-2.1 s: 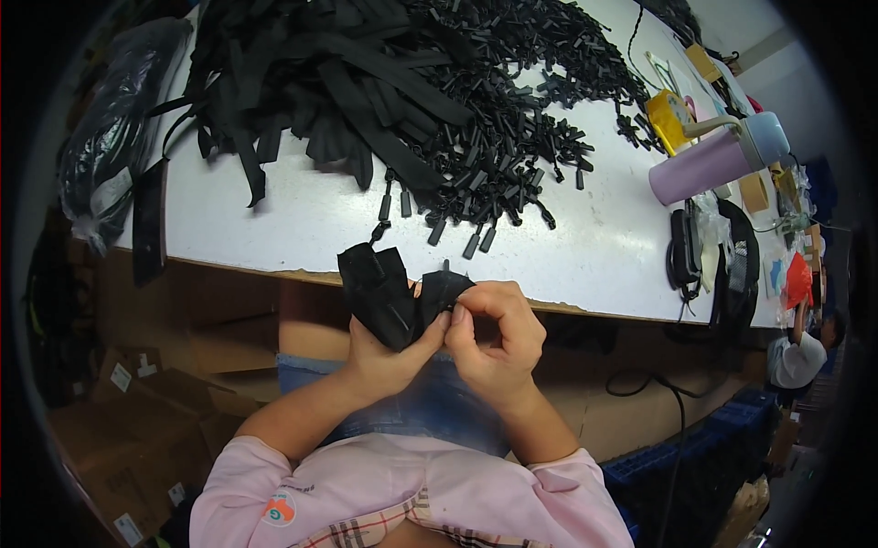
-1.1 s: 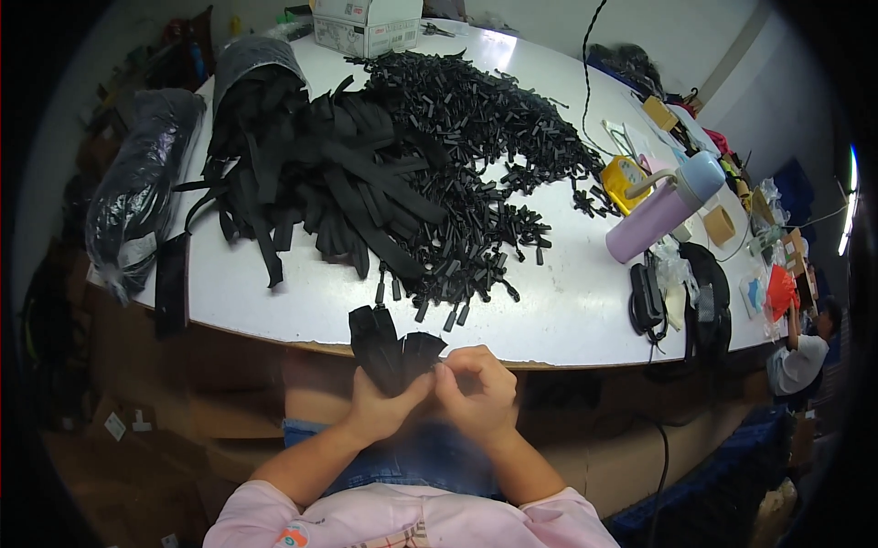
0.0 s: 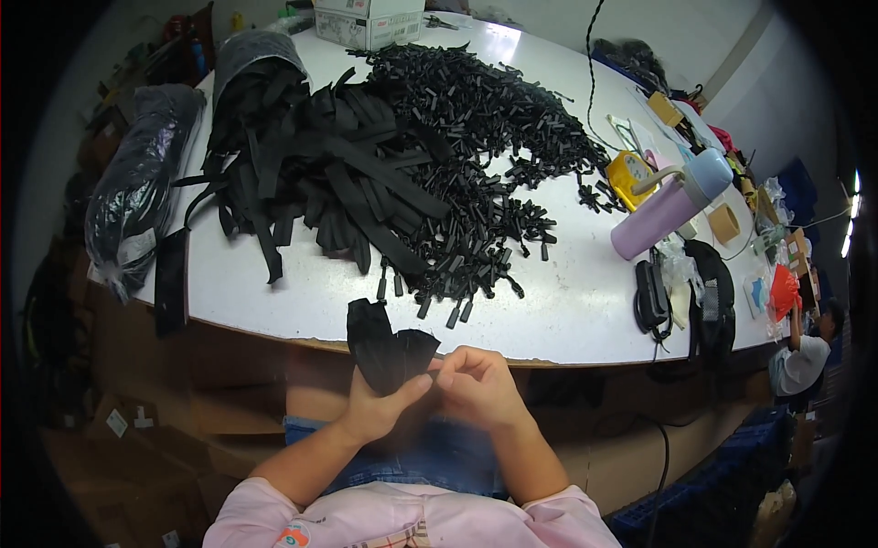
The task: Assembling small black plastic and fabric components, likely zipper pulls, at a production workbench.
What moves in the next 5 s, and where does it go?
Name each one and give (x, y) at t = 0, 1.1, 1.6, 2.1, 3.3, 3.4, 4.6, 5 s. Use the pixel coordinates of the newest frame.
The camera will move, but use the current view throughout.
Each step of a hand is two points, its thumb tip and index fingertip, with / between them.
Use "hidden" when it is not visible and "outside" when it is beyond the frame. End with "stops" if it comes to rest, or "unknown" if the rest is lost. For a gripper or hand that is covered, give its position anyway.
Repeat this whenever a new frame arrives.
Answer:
bundle of black zipper tapes: (387, 351) (372, 349) (389, 343) (369, 355) (395, 344) (383, 344) (379, 350) (366, 345)
left hand: (427, 380)/(430, 358) (418, 370)/(419, 357) (424, 377)/(424, 354) (425, 378)/(414, 369) (430, 374)/(432, 359) (427, 373)/(427, 355) (424, 375)/(423, 354) (414, 363)/(412, 355)
right hand: (438, 376)/(440, 377) (435, 375)/(439, 372) (423, 371)/(432, 348) (437, 379)/(433, 378) (448, 369)/(440, 360) (444, 369)/(440, 358) (437, 377)/(434, 376) (423, 392)/(432, 387)

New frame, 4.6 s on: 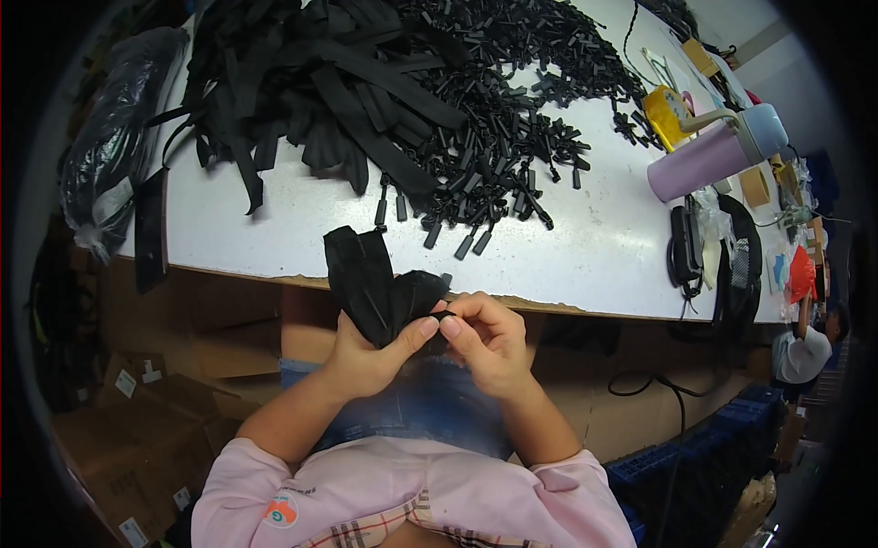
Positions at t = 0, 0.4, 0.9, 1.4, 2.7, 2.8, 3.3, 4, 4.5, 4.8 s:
bundle of black zipper tapes: (377, 290) (361, 285) (376, 280) (376, 349) (377, 291) (377, 291) (381, 287) (380, 285) (380, 290) (375, 291)
black zipper slider with pull: (443, 310) (431, 323) (428, 319) hidden hidden hidden hidden hidden hidden hidden
left hand: (431, 322)/(431, 295) (418, 307)/(417, 298) (427, 335)/(420, 304) (430, 338)/(436, 322) (435, 317)/(432, 292) (435, 318)/(431, 292) (433, 325)/(438, 301) stops
right hand: (446, 324)/(443, 322) (429, 342)/(440, 335) (429, 333)/(442, 325) (445, 327)/(443, 328) (453, 318)/(454, 303) (451, 318)/(453, 304) (453, 323)/(454, 323) (454, 318)/(450, 316) (445, 321)/(448, 319) (446, 327)/(441, 327)

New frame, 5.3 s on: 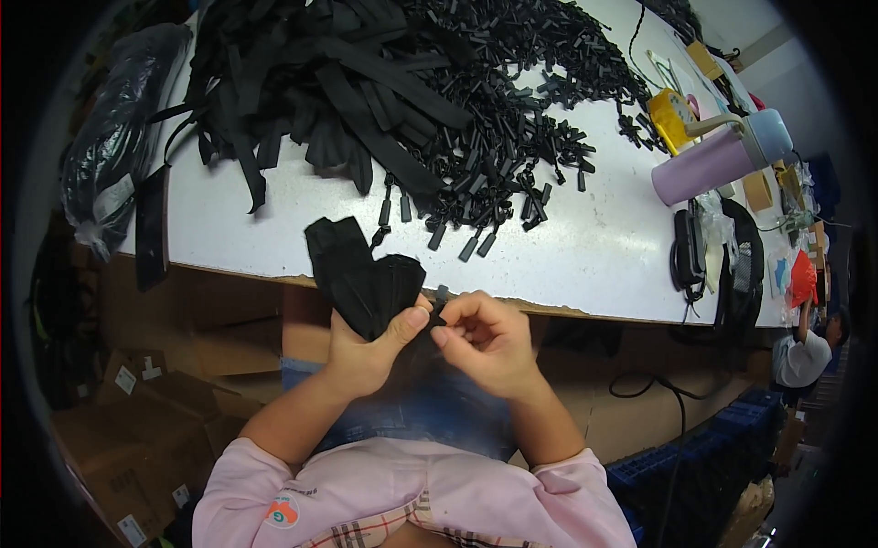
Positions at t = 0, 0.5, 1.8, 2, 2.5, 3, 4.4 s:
bundle of black zipper tapes: (361, 281) (359, 264) (377, 274) (379, 272) (389, 280) (364, 288) (377, 303)
black zipper slider with pull: (532, 219) (532, 219) (531, 222) (533, 223) (452, 299) (441, 298) (448, 330)
left hand: (426, 313)/(424, 303) (415, 293)/(412, 286) (427, 312)/(426, 297) (429, 307)/(425, 288) (443, 316)/(440, 295) (428, 317)/(423, 288) (436, 336)/(440, 317)
right hand: (436, 333)/(440, 321) (413, 366)/(421, 354) (530, 234)/(537, 223) (534, 256)/(535, 249) (459, 309)/(459, 296) (446, 315)/(450, 305) (450, 336)/(446, 331)

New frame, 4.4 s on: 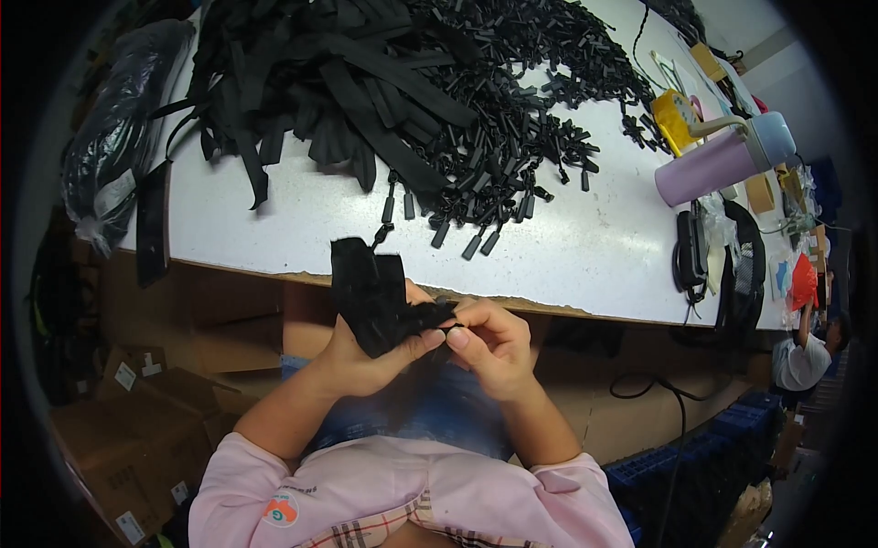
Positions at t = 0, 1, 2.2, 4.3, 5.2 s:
bundle of black zipper tapes: (379, 301) (363, 283) (371, 276) (379, 284) (382, 295)
black zipper slider with pull: (521, 210) (521, 210) (525, 245) (443, 317) (452, 308)
left hand: (438, 336)/(442, 316) (425, 334)/(413, 312) (421, 310)/(421, 290) (433, 326)/(439, 301) (438, 323)/(436, 301)
right hand: (452, 335)/(447, 330) (446, 330)/(445, 329) (534, 268)/(542, 249) (454, 324)/(454, 321) (452, 322)/(444, 316)

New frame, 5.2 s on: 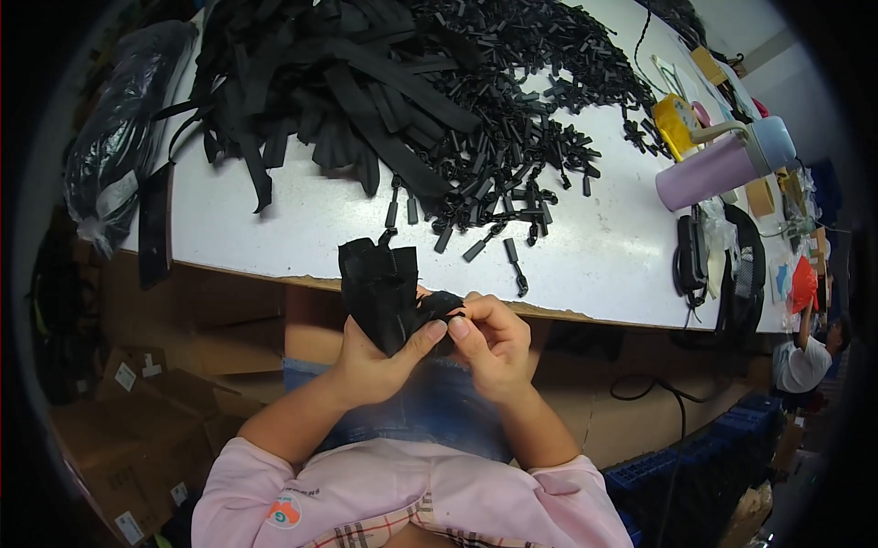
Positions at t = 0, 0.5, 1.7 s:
bundle of black zipper tapes: (387, 299) (388, 301) (361, 285)
left hand: (442, 327)/(440, 305) (440, 339)/(439, 314) (428, 314)/(417, 307)
right hand: (455, 326)/(448, 320) (455, 333)/(458, 314) (429, 362)/(423, 340)

